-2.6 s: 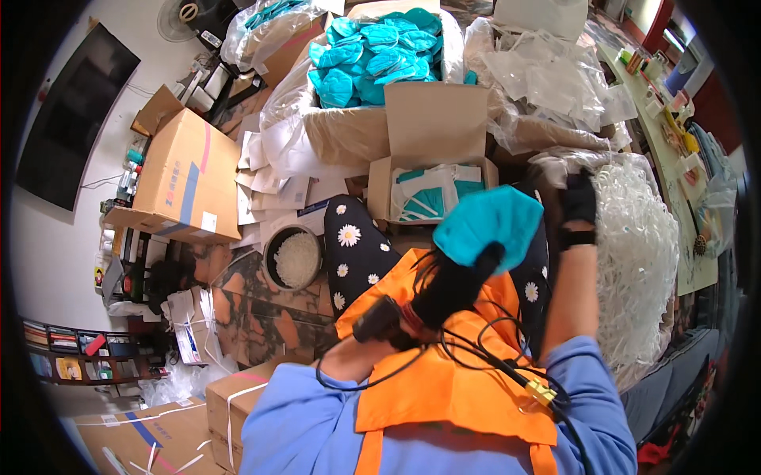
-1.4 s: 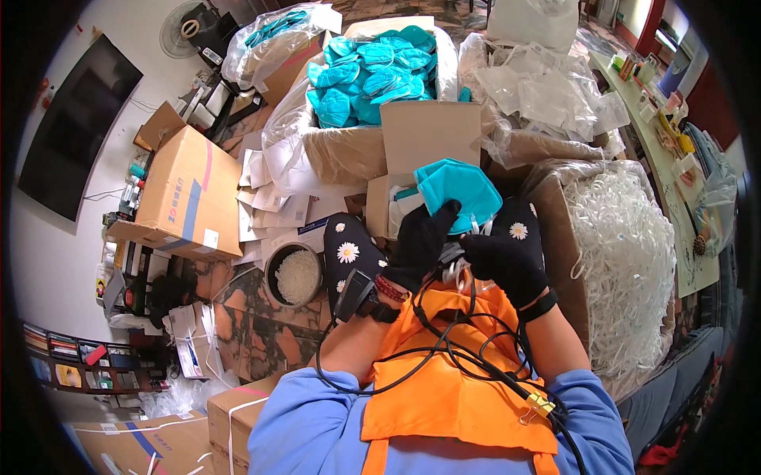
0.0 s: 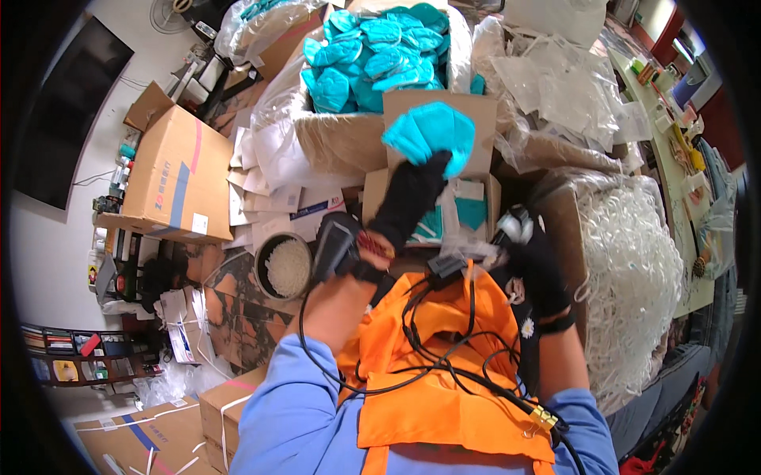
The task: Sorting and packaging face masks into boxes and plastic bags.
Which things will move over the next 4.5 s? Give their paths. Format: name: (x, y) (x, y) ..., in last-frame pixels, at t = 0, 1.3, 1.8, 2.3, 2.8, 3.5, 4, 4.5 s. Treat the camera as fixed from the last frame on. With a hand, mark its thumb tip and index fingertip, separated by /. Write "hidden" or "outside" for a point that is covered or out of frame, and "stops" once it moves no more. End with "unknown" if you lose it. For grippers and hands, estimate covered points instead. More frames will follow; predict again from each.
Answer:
bunch of white elastic straps: (511, 229) (516, 257) (521, 241) (510, 262) (514, 271) (494, 255) (512, 274) (501, 286)
left hand: (442, 176)/(446, 155) (489, 284)/(496, 287) (474, 285)/(469, 282) (500, 283)/(509, 266) (506, 313)/(513, 302) (510, 288)/(508, 266) (517, 293)/(518, 291) (499, 309)/(514, 295)
right hand: (514, 230)/(513, 220) (549, 216)/(538, 198) (585, 215)/(575, 193) (559, 213)/(544, 198) (559, 218)/(551, 192) (556, 221)/(552, 201) (569, 213)/(561, 197) (505, 289)/(520, 231)

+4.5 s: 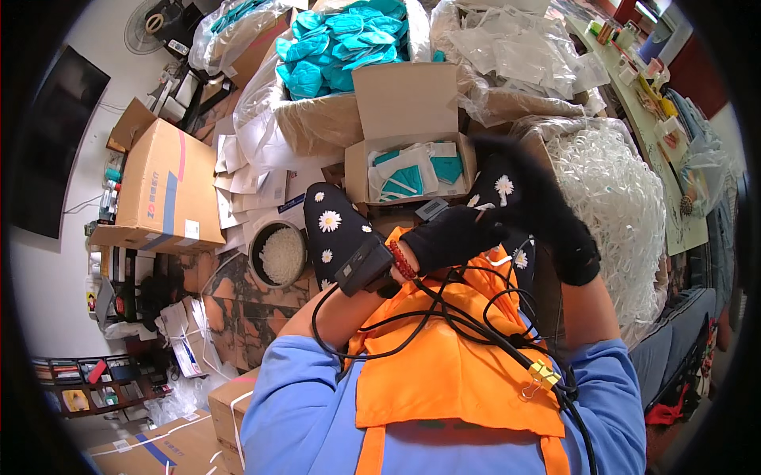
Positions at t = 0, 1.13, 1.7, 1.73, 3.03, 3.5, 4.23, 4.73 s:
bunch of white elastic straps: (485, 210) hidden (472, 350) (469, 350) hidden hidden hidden hidden
teal face masks with white straps: (402, 182) (402, 182) (402, 182) (402, 182) (404, 179) (415, 182) (440, 161) (434, 149)
left hand: (489, 241)/(501, 226) (465, 325)/(478, 319) (432, 362)/(421, 350) (423, 362)/(414, 349) (401, 186)/(394, 172) (408, 191)/(399, 179) (423, 167)/(428, 152) (422, 165)/(423, 152)
right hand: (487, 205)/(488, 146) (511, 335)/(495, 329) (517, 413)/(519, 390) (521, 410)/(524, 390) (466, 175)/(462, 164) (453, 172)/(451, 169) (445, 133)/(446, 130) (457, 145)/(452, 138)

